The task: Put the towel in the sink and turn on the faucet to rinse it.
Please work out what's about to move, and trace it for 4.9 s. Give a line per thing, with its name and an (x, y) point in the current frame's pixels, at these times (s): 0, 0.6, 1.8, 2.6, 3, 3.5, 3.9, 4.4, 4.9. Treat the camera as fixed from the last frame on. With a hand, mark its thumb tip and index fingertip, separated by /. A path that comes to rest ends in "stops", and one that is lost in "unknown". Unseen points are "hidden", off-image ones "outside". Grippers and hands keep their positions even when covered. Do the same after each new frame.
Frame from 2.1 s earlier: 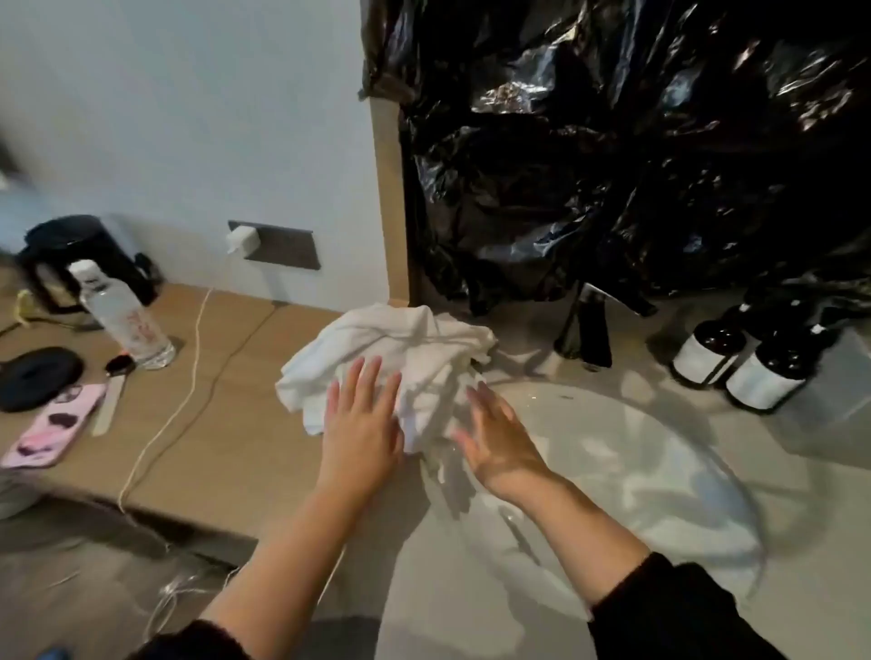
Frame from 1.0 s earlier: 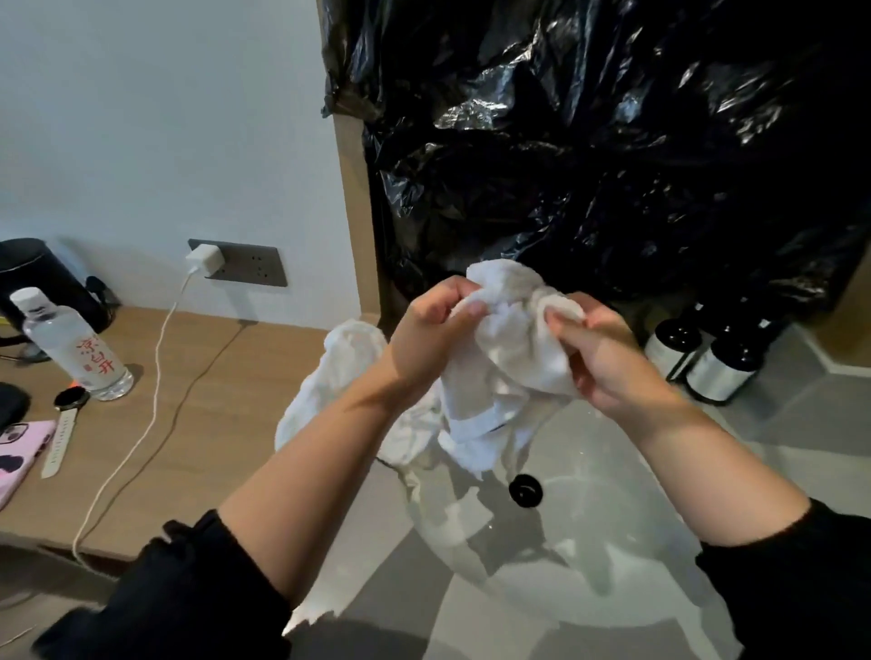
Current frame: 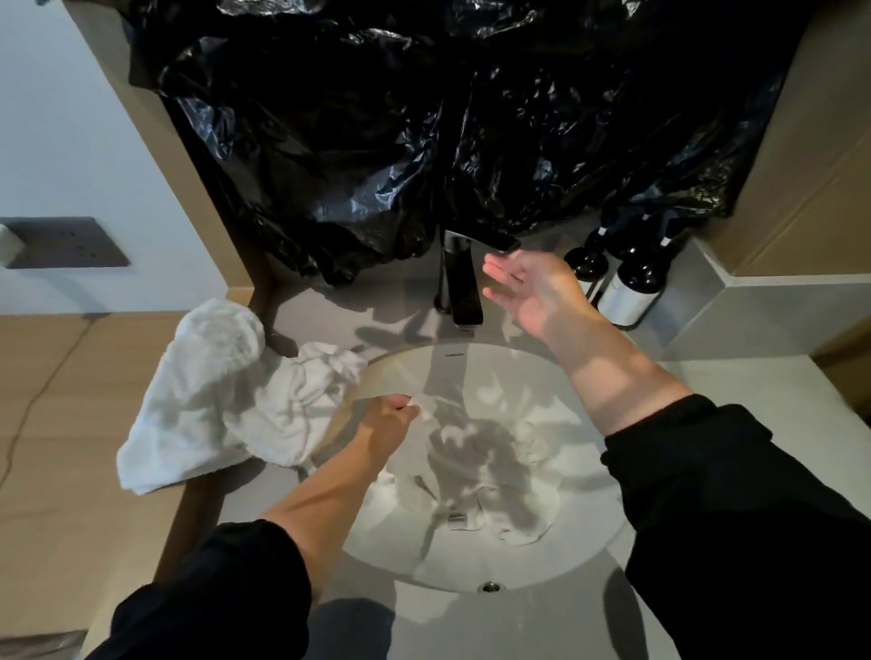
small white towel: (476, 469) (469, 476) (465, 460) (462, 454) (456, 439) (472, 440) (455, 452) (471, 431) (460, 454)
left hand: (416, 407)/(416, 418) (452, 489)/(441, 428) (448, 450)/(445, 424) (447, 471)/(443, 426) (447, 401)/(424, 383) (443, 418)/(431, 411) (443, 487)/(437, 426) (422, 419)/(443, 413) (426, 442)/(437, 427)
right hand: (498, 273)/(499, 256) (464, 472)/(489, 425) (466, 470)/(467, 422) (475, 456)/(478, 426) (475, 416)/(499, 384) (499, 416)/(498, 410) (456, 464)/(470, 410) (487, 439)/(489, 416) (464, 473)/(460, 425)

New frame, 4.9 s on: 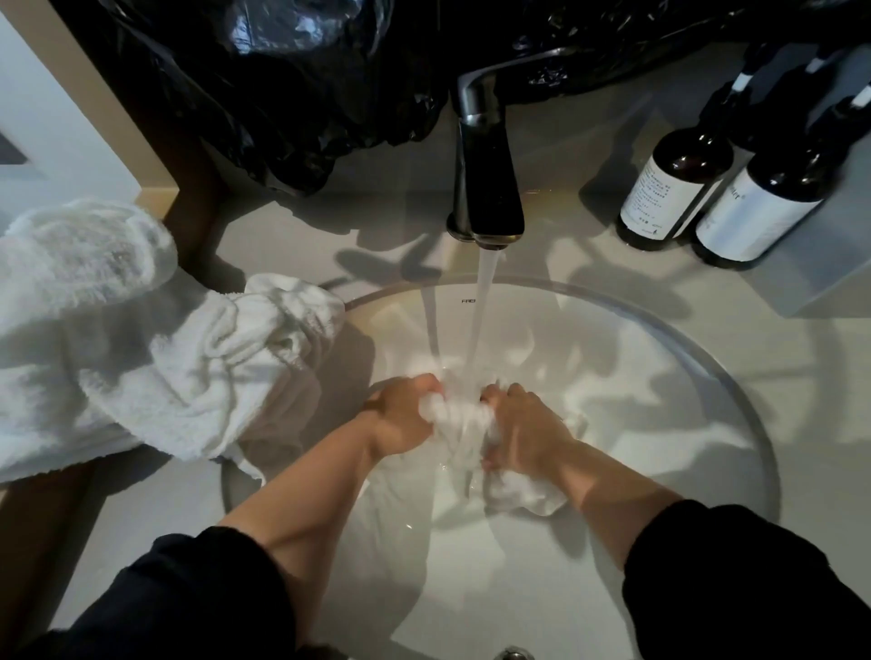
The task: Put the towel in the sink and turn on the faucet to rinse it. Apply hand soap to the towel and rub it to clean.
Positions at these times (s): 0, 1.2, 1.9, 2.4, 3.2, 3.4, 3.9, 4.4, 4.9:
small white towel: (476, 438) (508, 409) (508, 406) (438, 403) stops
metal faucet lever handle: (517, 63) (524, 81) (529, 96) stops
brown pump soap bottle with white label: (674, 185) (674, 185) (650, 191) (529, 404) (473, 457) (500, 457) (525, 460) (559, 401) (669, 222)
left hand: (430, 420)/(446, 400) (435, 407)/(423, 377) (435, 400)/(425, 385) (536, 483)/(512, 361) (492, 496)/(457, 451) (512, 508)/(491, 454) (540, 502)/(513, 453) (525, 472)/(488, 364) (434, 422)/(434, 366)
right hand: (481, 462)/(478, 398) (601, 195)/(593, 40) (638, 176)/(712, 137) (511, 421)/(533, 391) (472, 454)/(501, 365) (503, 484)/(553, 357) (533, 484)/(581, 375) (581, 340)/(588, 336) (708, 142)/(745, 143)

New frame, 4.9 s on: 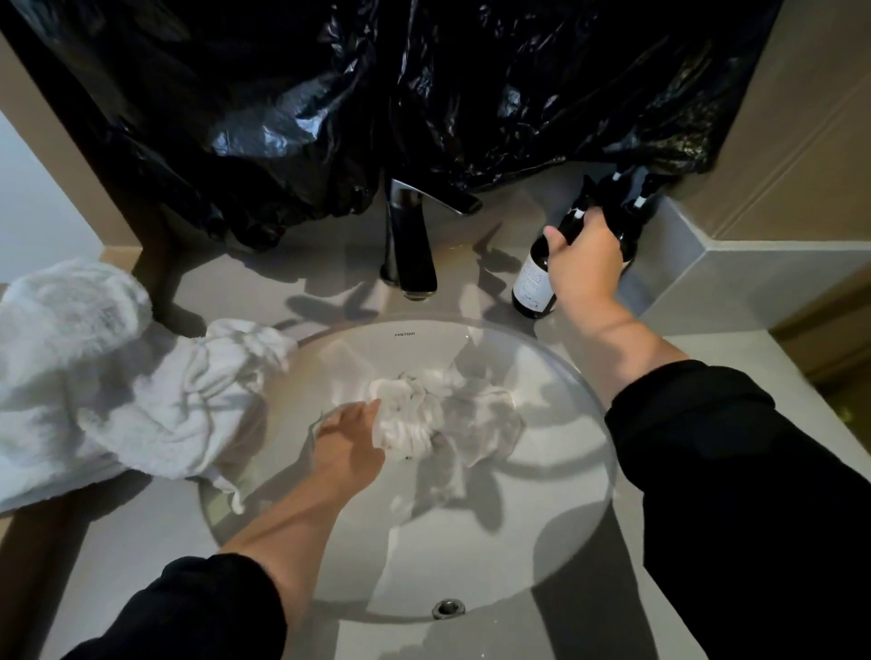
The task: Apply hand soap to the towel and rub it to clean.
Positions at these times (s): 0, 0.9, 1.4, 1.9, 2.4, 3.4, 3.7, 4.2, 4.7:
small white towel: (442, 416) (420, 432) (422, 445) (420, 428) (395, 416) (398, 428) (424, 452) (422, 442) (427, 429)
left hand: (376, 437)/(373, 390) (390, 401)/(389, 406) (376, 404)/(362, 378) (395, 432)/(383, 410) (390, 364)/(410, 373) (392, 380)/(415, 390) (384, 418)/(373, 434) (352, 409)/(356, 411) (402, 414)/(395, 412)
right hand: (556, 224)/(579, 224) (433, 395)/(440, 381) (459, 389)/(466, 386) (428, 435)/(439, 412) (433, 366)/(439, 387) (402, 378)/(404, 377) (464, 431)/(466, 436) (436, 385)/(435, 379) (449, 394)/(449, 407)

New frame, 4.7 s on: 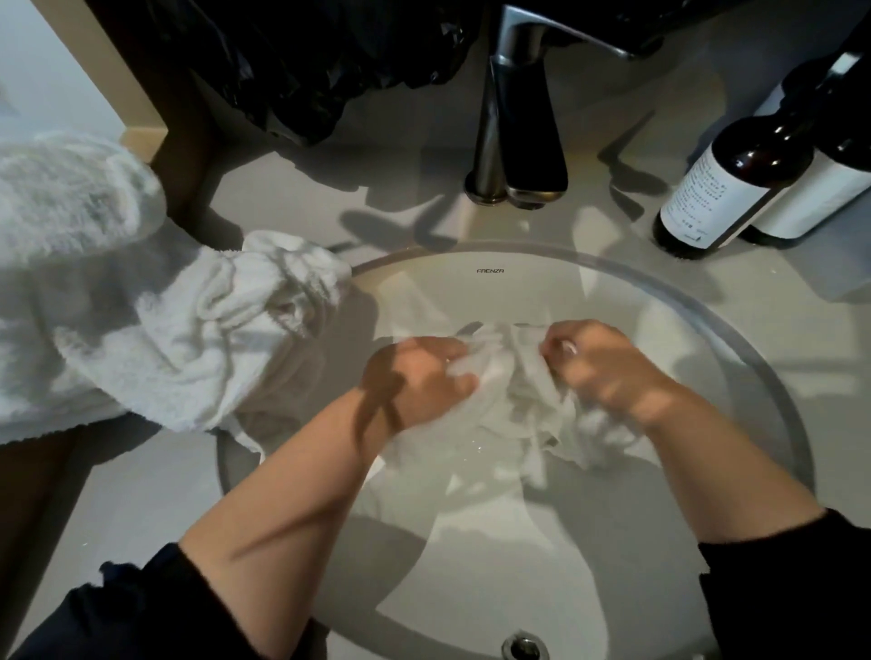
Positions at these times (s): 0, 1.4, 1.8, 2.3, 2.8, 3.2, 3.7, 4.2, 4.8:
small white towel: (506, 397) (496, 430) (511, 416) (457, 395) (475, 402) (459, 399) (462, 402) (471, 406) (495, 421)
left hand: (478, 376)/(467, 370) (435, 359)/(428, 357) (465, 432)/(442, 389) (438, 445)/(409, 399) (435, 427)/(421, 375) (433, 431)/(428, 378) (421, 427)/(399, 394) (402, 401)/(401, 390) (464, 429)/(464, 386)
right hand: (540, 356)/(539, 372) (525, 361)/(520, 374) (535, 368)/(550, 353) (447, 394)/(459, 386) (507, 348)/(512, 332) (461, 393)/(469, 369) (451, 423)/(465, 372) (474, 337)/(496, 345) (538, 439)/(524, 368)

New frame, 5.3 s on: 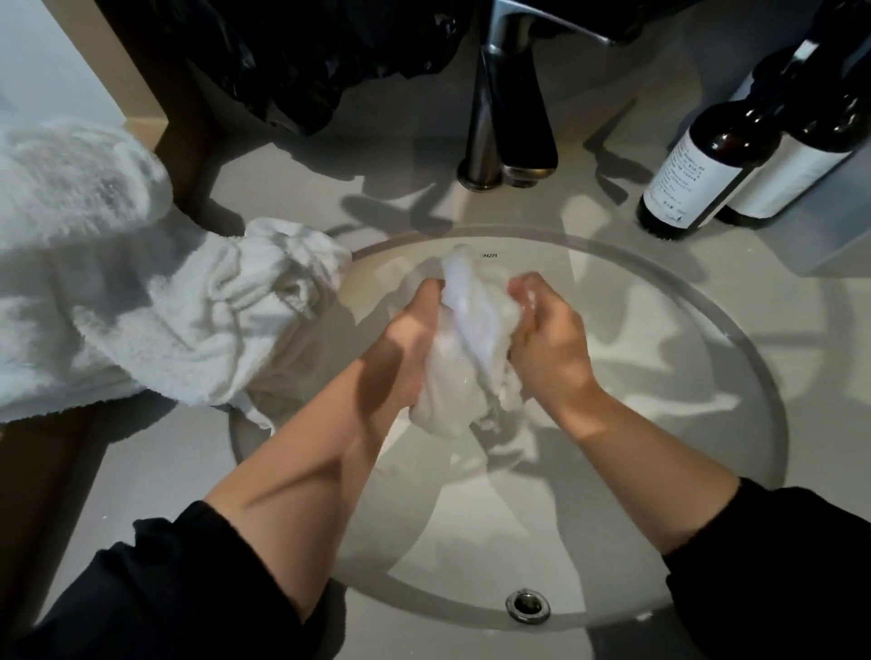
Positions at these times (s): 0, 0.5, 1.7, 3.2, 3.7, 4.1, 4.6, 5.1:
small white towel: (465, 347) (457, 365) (489, 493) (483, 431) (491, 431) (473, 376) (473, 363) (476, 415)
left hand: (452, 282)/(482, 306) (447, 289)/(471, 306) (482, 472)/(479, 452) (449, 354)/(450, 373) (486, 396)/(460, 340) (450, 359)/(455, 364) (460, 288)/(472, 312) (432, 440)/(431, 370)
right hand: (500, 299)/(495, 303) (492, 296)/(487, 321) (481, 387)/(476, 376) (498, 331)/(504, 356) (523, 440)/(526, 365) (515, 367)/(519, 330) (506, 302)/(505, 325) (496, 444)/(503, 374)

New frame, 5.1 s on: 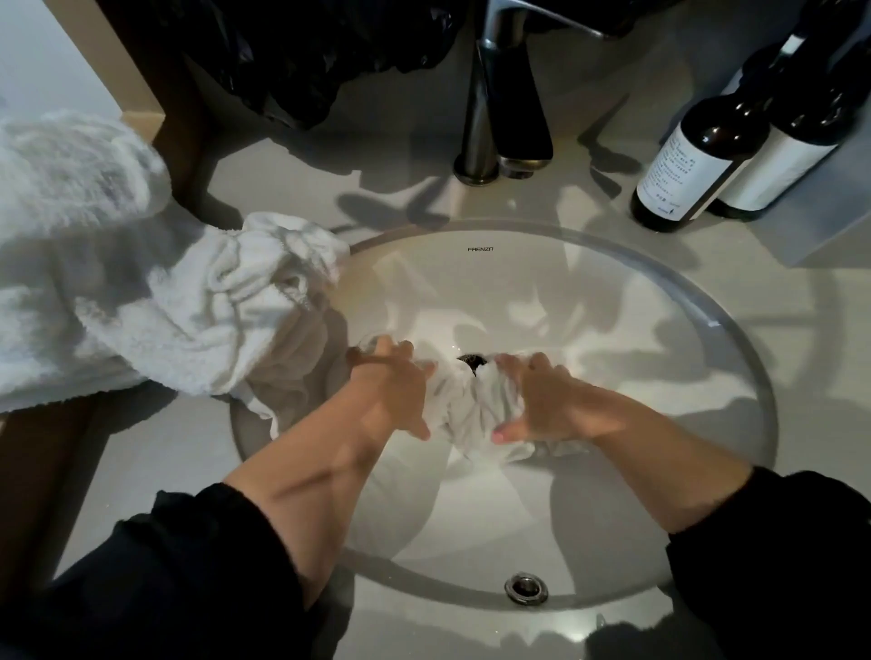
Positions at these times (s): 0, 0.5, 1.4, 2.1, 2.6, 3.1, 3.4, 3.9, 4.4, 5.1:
small white towel: (474, 406) (466, 357) (497, 334) (462, 339) (467, 346) (458, 363) (482, 377) (457, 356) (489, 363) (458, 363)
left hand: (430, 431)/(429, 363) (476, 343)/(489, 320) (467, 309)/(472, 312) (447, 269)/(484, 297) (452, 276)/(473, 297) (459, 291)/(467, 314) (436, 366)/(421, 328) (460, 380)/(433, 347) (437, 406)/(434, 344) (428, 366)/(410, 331)
right hand: (494, 434)/(500, 366) (492, 310)/(501, 305) (519, 324)/(525, 303) (475, 316)/(476, 272) (492, 272)/(497, 290) (501, 292)/(508, 310) (517, 350)/(542, 331) (464, 342)/(473, 324) (512, 299)/(520, 308) (465, 364)/(466, 329)

